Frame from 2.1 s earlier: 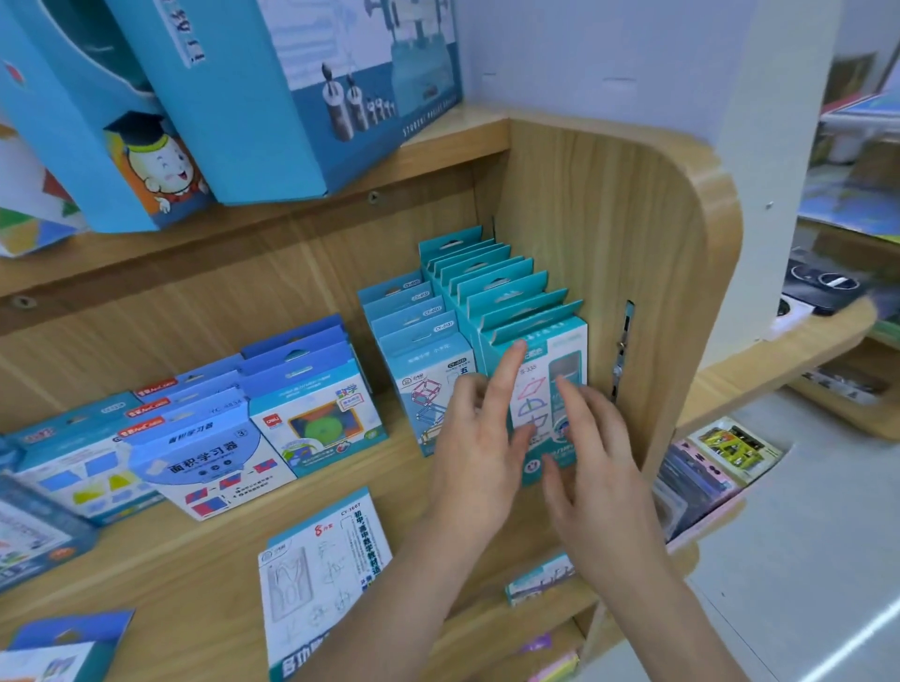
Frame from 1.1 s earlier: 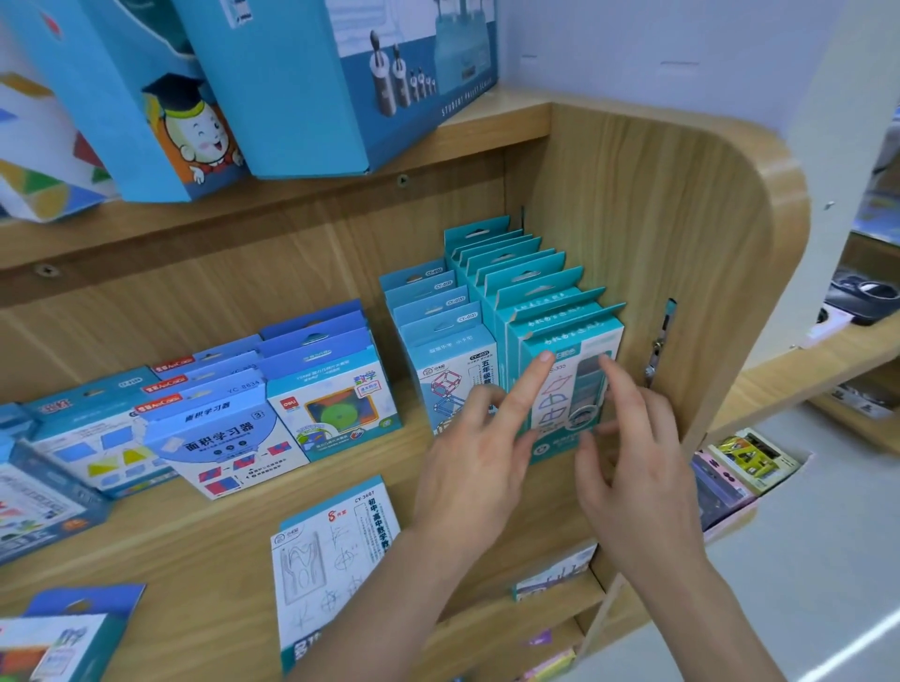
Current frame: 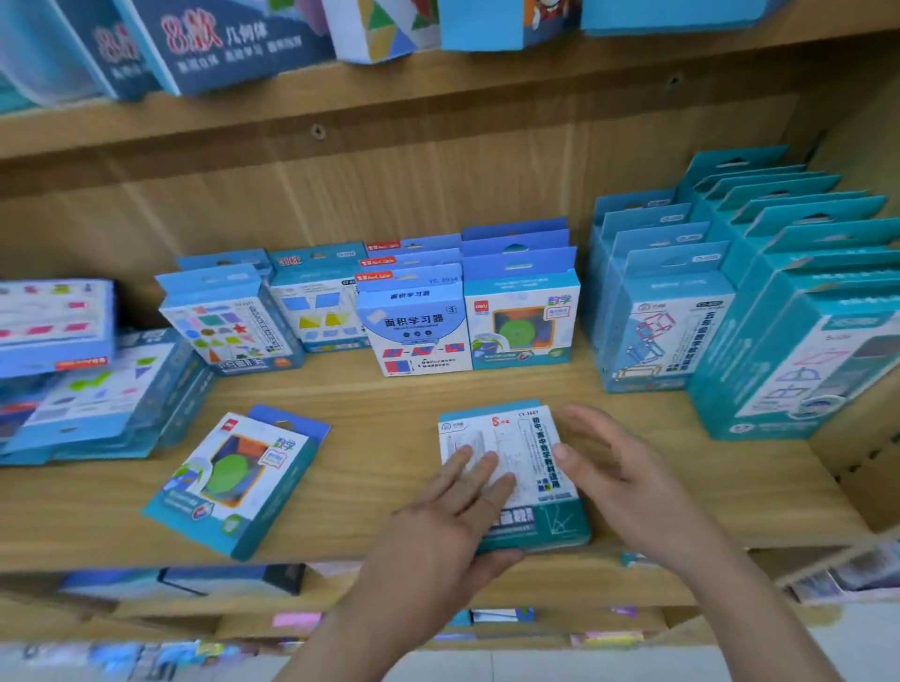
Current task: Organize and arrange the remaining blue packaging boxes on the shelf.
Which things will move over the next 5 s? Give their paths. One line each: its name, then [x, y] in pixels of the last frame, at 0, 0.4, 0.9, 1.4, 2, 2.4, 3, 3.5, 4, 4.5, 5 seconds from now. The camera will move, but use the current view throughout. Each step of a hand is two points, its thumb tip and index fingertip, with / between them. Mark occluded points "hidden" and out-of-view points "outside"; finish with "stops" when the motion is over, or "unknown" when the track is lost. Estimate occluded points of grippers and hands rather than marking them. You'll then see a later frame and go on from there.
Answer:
white and teal function ruler box: [512, 475] [494, 458] [430, 463] [372, 429] [450, 450] [467, 464] stops
blue box with green circle picture: [236, 478] [236, 478] [236, 478] [236, 470] [271, 476] [339, 481] [324, 480] [311, 485] [294, 480] [443, 348] [543, 345]
left hand: [526, 558]/[512, 490] [469, 489]/[443, 414] [396, 493]/[363, 417] [277, 511]/[239, 441] [307, 514]/[261, 458] [339, 513]/[317, 449] [138, 453]/[106, 381] [225, 507]/[242, 507] [254, 455]/[255, 431] [360, 352]/[362, 321] [491, 351]/[480, 315]
right hand: [550, 451]/[544, 421] [547, 464]/[551, 401] [471, 429]/[463, 400] [416, 388]/[409, 375] [484, 413]/[478, 397] [487, 428]/[482, 428] [284, 468]/[311, 401] [245, 567]/[278, 407] [193, 556]/[253, 396] [390, 344]/[467, 252] [553, 349]/[602, 277]

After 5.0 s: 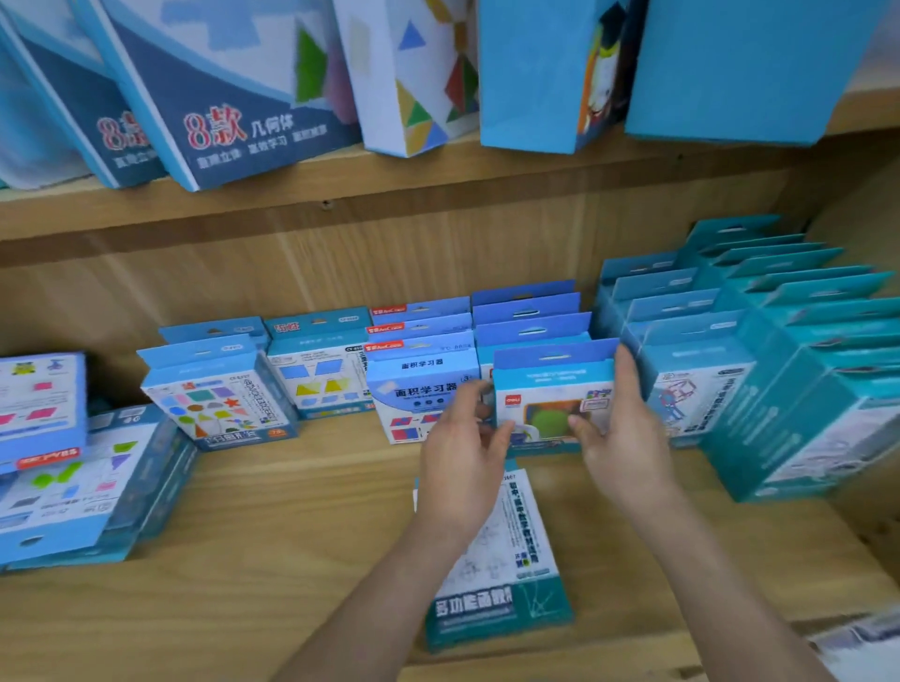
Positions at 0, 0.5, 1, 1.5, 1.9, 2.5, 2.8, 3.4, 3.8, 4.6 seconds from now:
blue box with green circle picture: [554, 404] [534, 398] [549, 397] stops
periwinkle area learning kit box: [39, 408] [39, 408] [39, 408] [39, 408] [39, 408] [39, 408] [39, 408] outside outside [386, 410]
left hand: [511, 421]/[497, 383] [497, 414]/[477, 381] [462, 408]/[407, 358] [444, 402]/[382, 332] [399, 407]/[346, 337] [31, 589]/[39, 518] outside outside outside [341, 441]/[329, 401]
right hand: [572, 414]/[618, 341] [560, 408]/[598, 333] [564, 415]/[564, 345] [530, 460]/[497, 395] [495, 437]/[487, 395] [143, 515]/[131, 454] [76, 569]/[46, 497] [32, 573]/[34, 494] outside [499, 431]/[533, 371]

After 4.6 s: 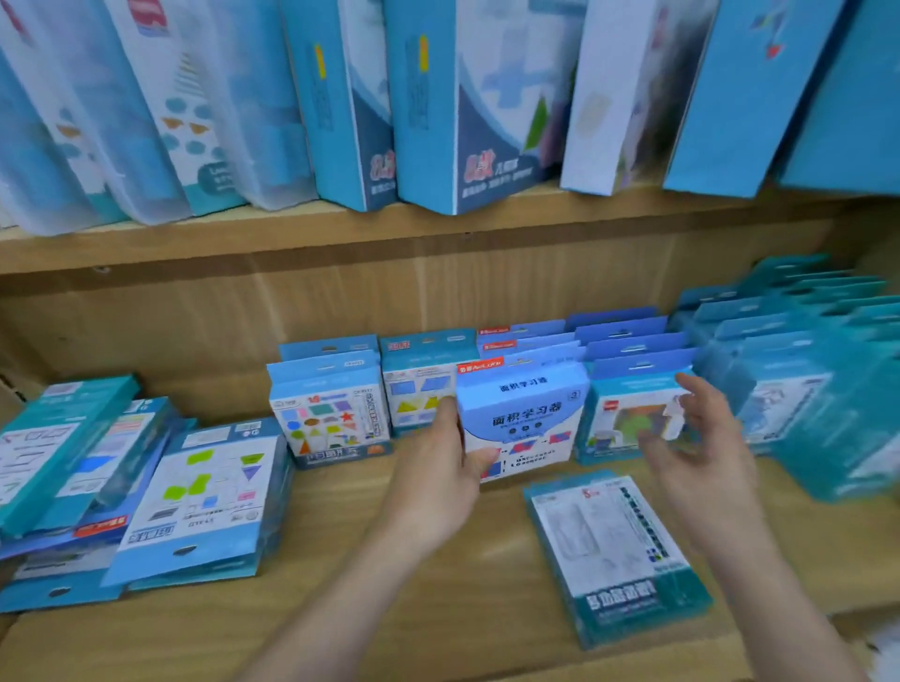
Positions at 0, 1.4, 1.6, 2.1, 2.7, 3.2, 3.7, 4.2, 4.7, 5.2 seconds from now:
periwinkle area learning kit box: [523, 416] [552, 418] stops
light blue geometric shapes box: [204, 499] [204, 499] [204, 499] [215, 491] [363, 487] [444, 493] [542, 518] [582, 539] [501, 505] [354, 453]
left hand: [490, 444]/[476, 407] [523, 440]/[505, 368] [429, 487]/[406, 417] [144, 536]/[180, 486] [242, 403]/[229, 361] [425, 501]/[377, 450] [531, 517]/[457, 464] [539, 528]/[487, 476] [323, 579]/[347, 529] [290, 497]/[254, 426]
right hand: [637, 431]/[666, 377] [610, 416]/[603, 353] [545, 440]/[529, 374] [442, 481]/[421, 408] [431, 482]/[419, 453] [507, 486]/[497, 465] [622, 505]/[582, 460] [626, 496]/[589, 455] [536, 472]/[532, 439] [385, 434]/[392, 401]

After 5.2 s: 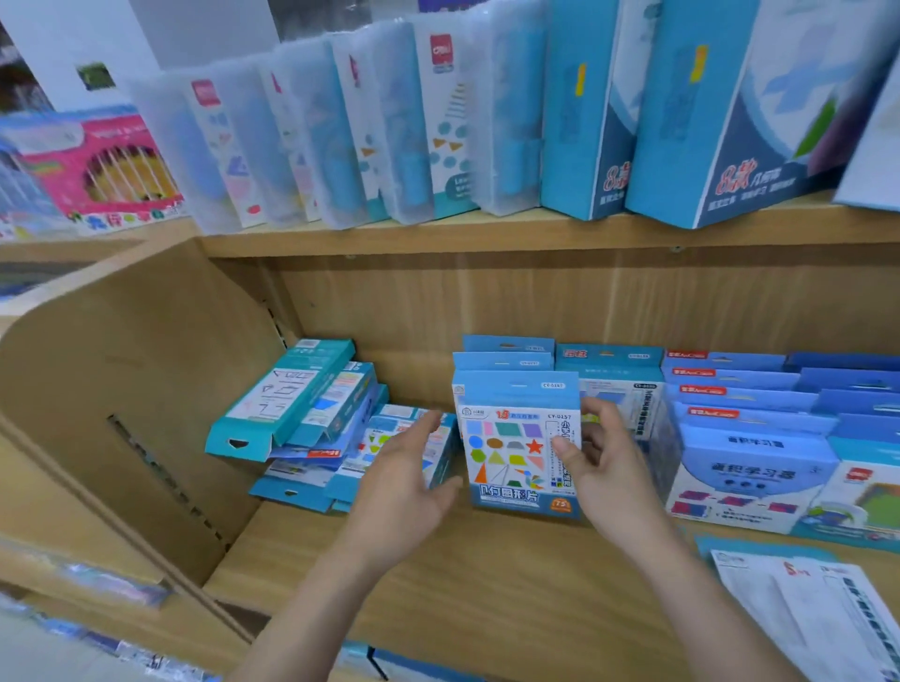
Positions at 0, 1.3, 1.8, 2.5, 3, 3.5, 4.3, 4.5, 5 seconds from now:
light blue geometric shapes box: [520, 447] [482, 411] stops
teal box with yellow triangles and blue parallelograms: [387, 447] [387, 447] [375, 489] [476, 475] [559, 497] [602, 474] [608, 419] stops
left hand: [460, 471]/[439, 402] [355, 543]/[389, 485] [324, 441]/[328, 429] [368, 525]/[388, 480] [419, 522]/[424, 467] [577, 466]/[566, 407] [588, 402]/[575, 357] [590, 410]/[582, 356] [498, 394]/[461, 321]
right hand: [552, 437]/[564, 407] [479, 480]/[477, 411] [391, 524]/[393, 491] [490, 486]/[503, 452] [575, 519]/[586, 479] [652, 503]/[676, 439] [716, 478]/[715, 414] [712, 481]/[709, 416] [656, 463]/[644, 405]

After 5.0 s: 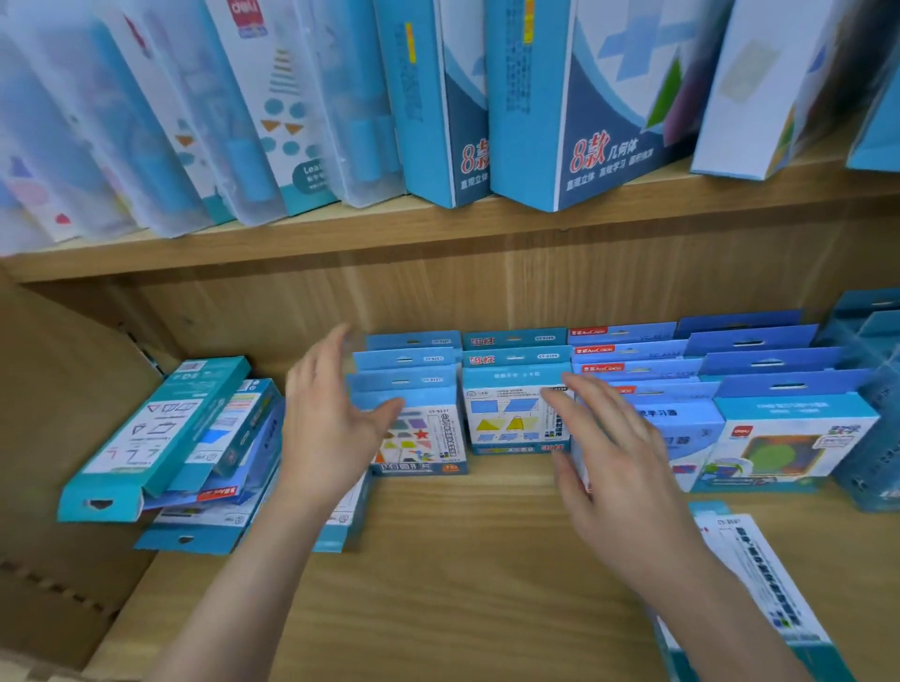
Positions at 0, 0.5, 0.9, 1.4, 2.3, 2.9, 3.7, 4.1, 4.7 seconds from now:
white and teal function ruler box: [752, 591] [752, 591] [752, 591] [752, 591] [752, 591] [752, 591] [719, 623] [734, 641] [760, 636]
white and teal function ruler box: [342, 509] [342, 509] [342, 509] [342, 509] [287, 584] [368, 565] [500, 563] [539, 637] [556, 678]
left hand: [402, 400]/[352, 326] [408, 422]/[360, 339] [401, 427]/[338, 344] [283, 597]/[312, 538] [215, 571]/[246, 543] [324, 567]/[325, 536] [453, 590]/[461, 553] [492, 630]/[463, 582] outside/[652, 609]
right hand: [561, 454]/[546, 395] [471, 444]/[462, 373] [462, 438]/[457, 368] [373, 556]/[350, 480] [317, 567]/[316, 536] [413, 569]/[412, 514] [674, 622]/[722, 518] [721, 640]/[745, 540] [814, 665]/[795, 594]

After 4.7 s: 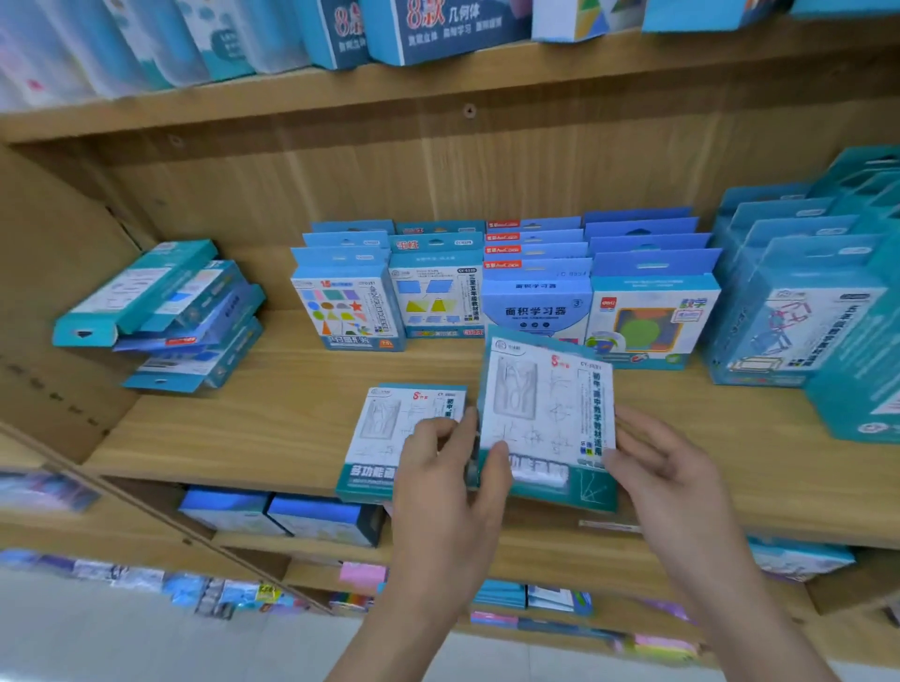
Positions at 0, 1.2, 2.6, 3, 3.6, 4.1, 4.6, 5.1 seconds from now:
white and teal function ruler box: [548, 419] [411, 409] [279, 408] [249, 378] [218, 333] [252, 340] [254, 297] [273, 288]
white and teal function ruler box: [394, 439] [399, 331] [237, 349] [201, 317] [179, 275] [254, 280] [265, 241] [291, 241]
left hand: [499, 442]/[486, 412] [373, 447]/[346, 389] [240, 403]/[224, 322] [140, 293]/[197, 283] [161, 345]/[159, 231] [231, 330]/[245, 274] [246, 291]/[266, 234] [276, 282]/[290, 210]
right hand: [602, 456]/[596, 405] [456, 436]/[454, 361] [273, 385]/[256, 331] [227, 363]/[214, 312] [205, 326]/[192, 276] [260, 314]/[279, 206] [336, 293]/[312, 243] [357, 296]/[312, 247]

